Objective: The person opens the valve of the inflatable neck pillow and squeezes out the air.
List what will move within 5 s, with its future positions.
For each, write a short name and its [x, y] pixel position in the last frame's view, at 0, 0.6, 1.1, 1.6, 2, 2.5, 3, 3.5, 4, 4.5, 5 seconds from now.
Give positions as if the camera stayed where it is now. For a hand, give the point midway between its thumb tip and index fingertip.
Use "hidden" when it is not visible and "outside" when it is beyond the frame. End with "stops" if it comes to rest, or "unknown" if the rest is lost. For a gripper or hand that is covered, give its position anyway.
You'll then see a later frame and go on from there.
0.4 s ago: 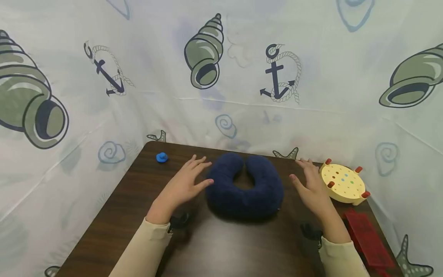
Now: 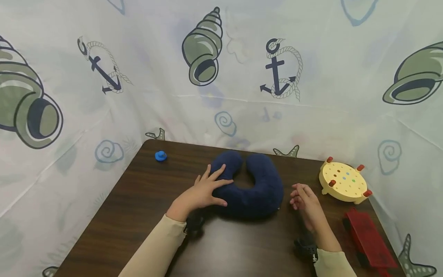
navy inflatable neck pillow: [245, 194] [250, 187] [250, 186] [250, 185] [249, 185] [250, 184] [250, 184] [249, 184] [249, 182] stops
left hand: [224, 191] [231, 187] [229, 184] [228, 183] [228, 183] [224, 182] [230, 183] [231, 183] [228, 180] stops
right hand: [288, 185] [279, 197] [279, 197] [278, 197] [275, 199] [271, 197] [269, 198] [254, 205] [243, 202] [226, 201] [216, 201]

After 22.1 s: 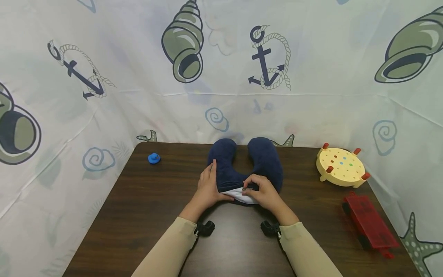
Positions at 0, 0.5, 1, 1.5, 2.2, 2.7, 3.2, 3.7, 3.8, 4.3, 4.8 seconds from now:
left hand: [218, 179] [217, 179] [216, 177] [210, 175] [219, 178] [218, 178] [212, 173] [214, 174] [215, 175] [216, 177] [217, 178]

